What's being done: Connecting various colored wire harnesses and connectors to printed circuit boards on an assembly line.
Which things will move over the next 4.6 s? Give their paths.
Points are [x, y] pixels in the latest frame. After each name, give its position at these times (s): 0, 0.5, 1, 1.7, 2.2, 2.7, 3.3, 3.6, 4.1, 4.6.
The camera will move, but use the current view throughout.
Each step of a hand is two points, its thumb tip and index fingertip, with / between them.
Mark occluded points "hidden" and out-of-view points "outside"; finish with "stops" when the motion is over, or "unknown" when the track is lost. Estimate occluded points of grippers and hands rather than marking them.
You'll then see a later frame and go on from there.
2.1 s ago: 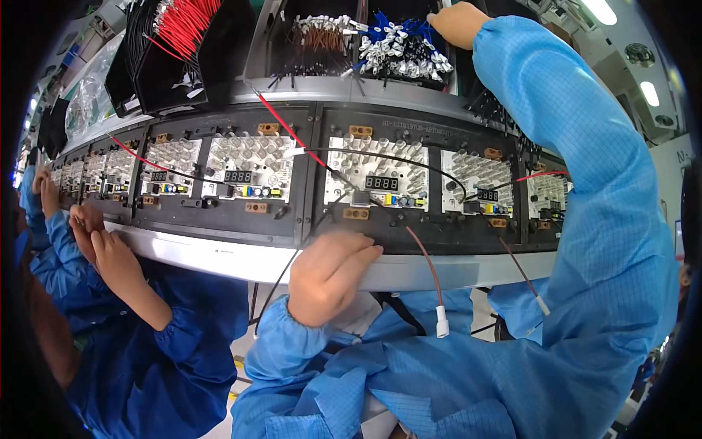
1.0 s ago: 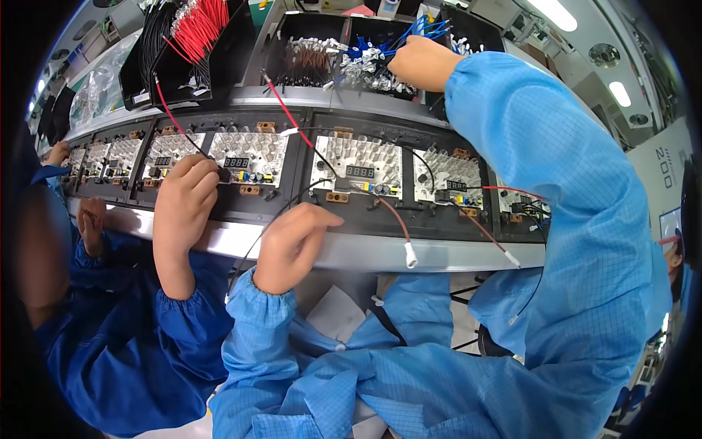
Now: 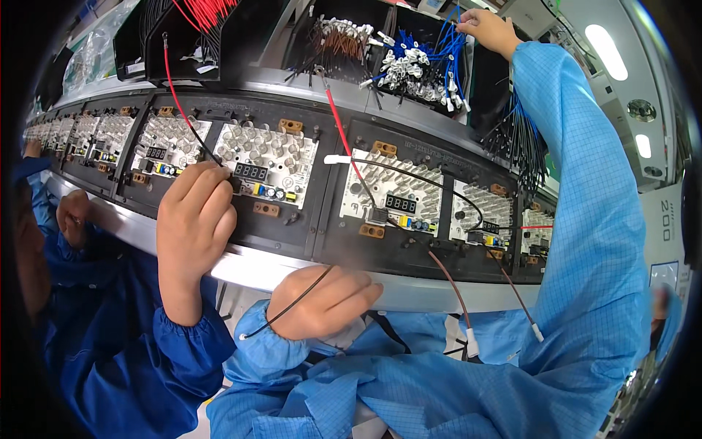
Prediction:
blue V-shaped wire harness with ring terminal: hidden hidden [478, 45] [400, 24] [383, 29] [592, 58] [479, 438] [495, 420] [515, 354] [525, 340]
blue V-shaped wire harness with ring terminal: hidden hidden [488, 50] [398, 22] [379, 27] [607, 69] [541, 409] [474, 392] [445, 404] [441, 411]
left hand: [355, 297]/[372, 284] [356, 305]/[374, 293] [359, 319]/[382, 312] [345, 310]/[358, 301] [331, 308]/[349, 295] [358, 336]/[378, 330] outside/[482, 418] [447, 410]/[453, 408] [473, 391]/[473, 391] [450, 385]/[465, 386]
right hand: [459, 27]/[466, 19] outside outside [392, 24]/[389, 13] [371, 19]/[378, 16] unknown

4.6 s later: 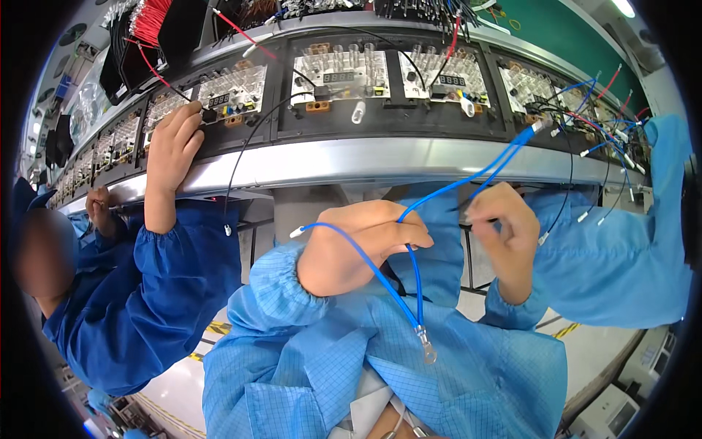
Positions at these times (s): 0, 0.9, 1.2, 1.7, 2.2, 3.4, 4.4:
blue V-shaped wire harness with ring terminal: [510, 148] [511, 64] [487, 58] [489, 59] [486, 53] [494, 73] [494, 73]
blue V-shaped wire harness with ring terminal: [395, 291] [303, 251] [273, 176] [215, 172] [352, 212] [424, 163] [373, 41]
left hand: [401, 238]/[426, 239] [332, 143]/[342, 132] [321, 110]/[317, 104] [306, 127]/[300, 120] [320, 160]/[321, 139] [353, 156]/[346, 137] [332, 58]/[331, 45]
right hand: [465, 236]/[476, 189] [490, 72]/[484, 78] [471, 69]/[468, 74] [469, 70]/[466, 73] [472, 66]/[469, 72] [355, 221]/[355, 201] [411, 123]/[396, 94]

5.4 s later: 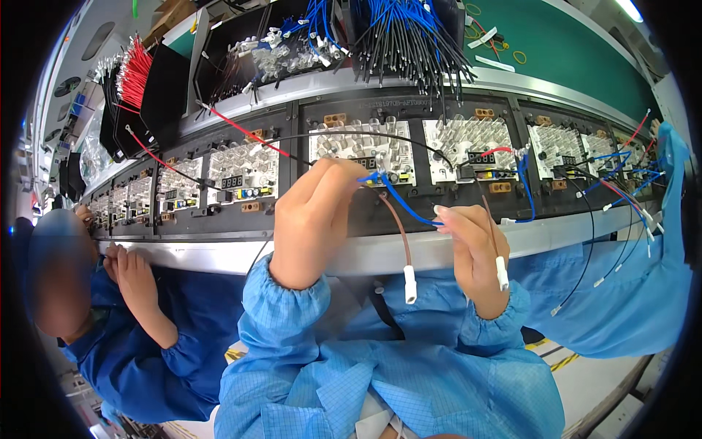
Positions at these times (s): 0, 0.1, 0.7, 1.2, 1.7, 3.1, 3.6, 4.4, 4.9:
blue V-shaped wire harness with ring terminal: [395, 195] [397, 192] [394, 187] [385, 192] [385, 182] [403, 172] stops
blue wire with white connector: hidden hidden hidden hidden hidden hidden hidden [249, 208] [284, 252]
blue and black wire with white connector: hidden hidden hidden hidden hidden outside hidden outside [515, 409]
left hand: [344, 184]/[360, 175] [340, 184]/[354, 171] [330, 177]/[345, 166] [334, 176]/[347, 167] [335, 190]/[338, 179] [335, 269]/[336, 266] [320, 308]/[326, 301] [299, 287]/[294, 279] [326, 207]/[325, 199]
right hand: [455, 228]/[441, 214] [460, 219]/[444, 201] [438, 224]/[429, 195] [450, 218]/[428, 199] [437, 269]/[425, 262] outside unknown

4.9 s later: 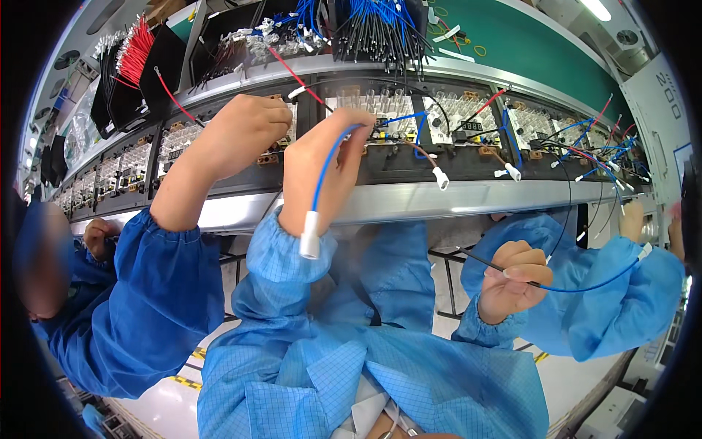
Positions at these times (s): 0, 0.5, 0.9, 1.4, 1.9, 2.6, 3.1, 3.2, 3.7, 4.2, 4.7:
blue wire with white connector: [327, 165] [337, 176] [353, 175] [382, 156] [394, 191] stops
blue and black wire with white connector: [554, 288] [553, 275] [545, 269] [546, 269] [569, 197] [526, 163] [530, 164] [530, 162] [542, 155] [524, 140] [543, 191]
left hand: [365, 130]/[368, 120] [372, 137]/[379, 131] [373, 136]/[380, 129] [374, 136]/[384, 123] [380, 151]/[389, 131] [353, 211]/[360, 204] [353, 214]/[359, 207] [351, 213]/[358, 206] [369, 222]/[378, 213] [349, 227]/[355, 218] [263, 283]/[269, 283]
right hand: [514, 288]/[504, 268] [519, 275]/[508, 258] [516, 270]/[507, 254] [520, 268]/[512, 255] [535, 173]/[537, 163] [499, 141]/[498, 139] [501, 141]/[499, 135] [497, 140]/[497, 134] [515, 141]/[512, 138] [498, 132]/[499, 129] [578, 183]/[581, 163]

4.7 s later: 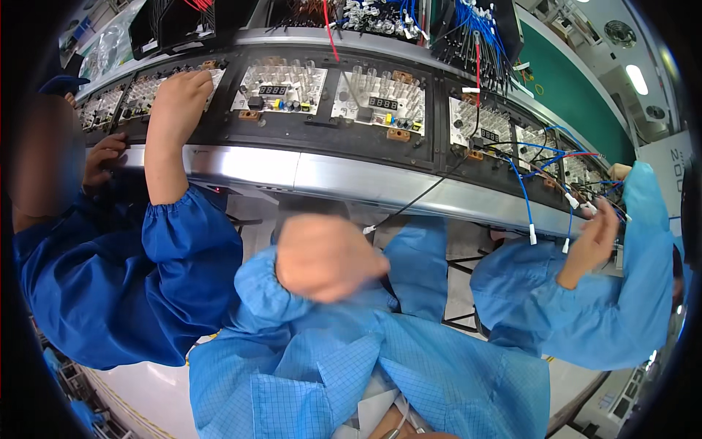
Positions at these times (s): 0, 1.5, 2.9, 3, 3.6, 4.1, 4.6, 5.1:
red and black wire with ring terminal: [335, 53] [348, 60] [339, 63] [336, 69] [332, 105] [335, 93] [337, 92] [352, 89]
left hand: [362, 259]/[378, 259] [321, 120]/[320, 114] [342, 78]/[338, 73] [343, 90]/[341, 85] [338, 120]/[345, 105] [324, 115]/[332, 97] [292, 117]/[302, 97] [302, 112]/[314, 94]
right hand: [598, 213]/[603, 199] [371, 95]/[378, 88] [366, 96]/[372, 88] [367, 95]/[369, 86] [373, 102]/[376, 89] [374, 110]/[376, 104] [372, 111]/[380, 102] [382, 109]/[392, 104]

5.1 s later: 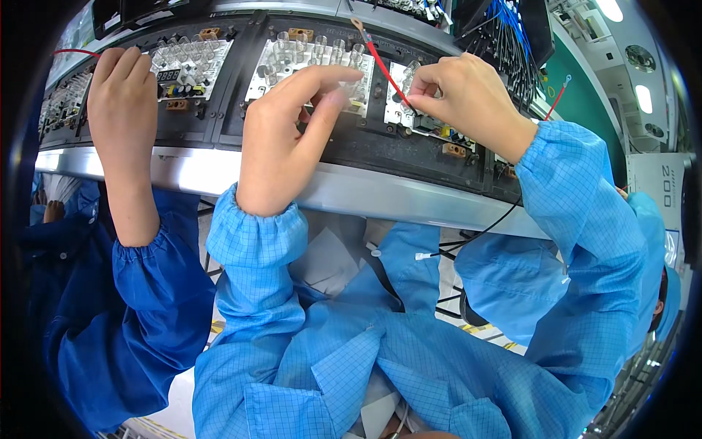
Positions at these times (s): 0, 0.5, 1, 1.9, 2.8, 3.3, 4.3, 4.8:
red and black wire with ring terminal: [385, 71] [419, 79] [467, 111] stops
left hand: [336, 95]/[353, 76] [382, 92]/[397, 75] [401, 91]/[414, 76] [518, 139]/[522, 128] [608, 214]/[609, 208] [627, 242]/[629, 238] [657, 326]/[655, 325] unknown
right hand: [416, 99]/[427, 96] [443, 97]/[451, 94] [466, 92]/[471, 87] [533, 145]/[536, 137] [604, 196]/[607, 195] [623, 227]/[625, 227] [659, 296]/[659, 298] unknown

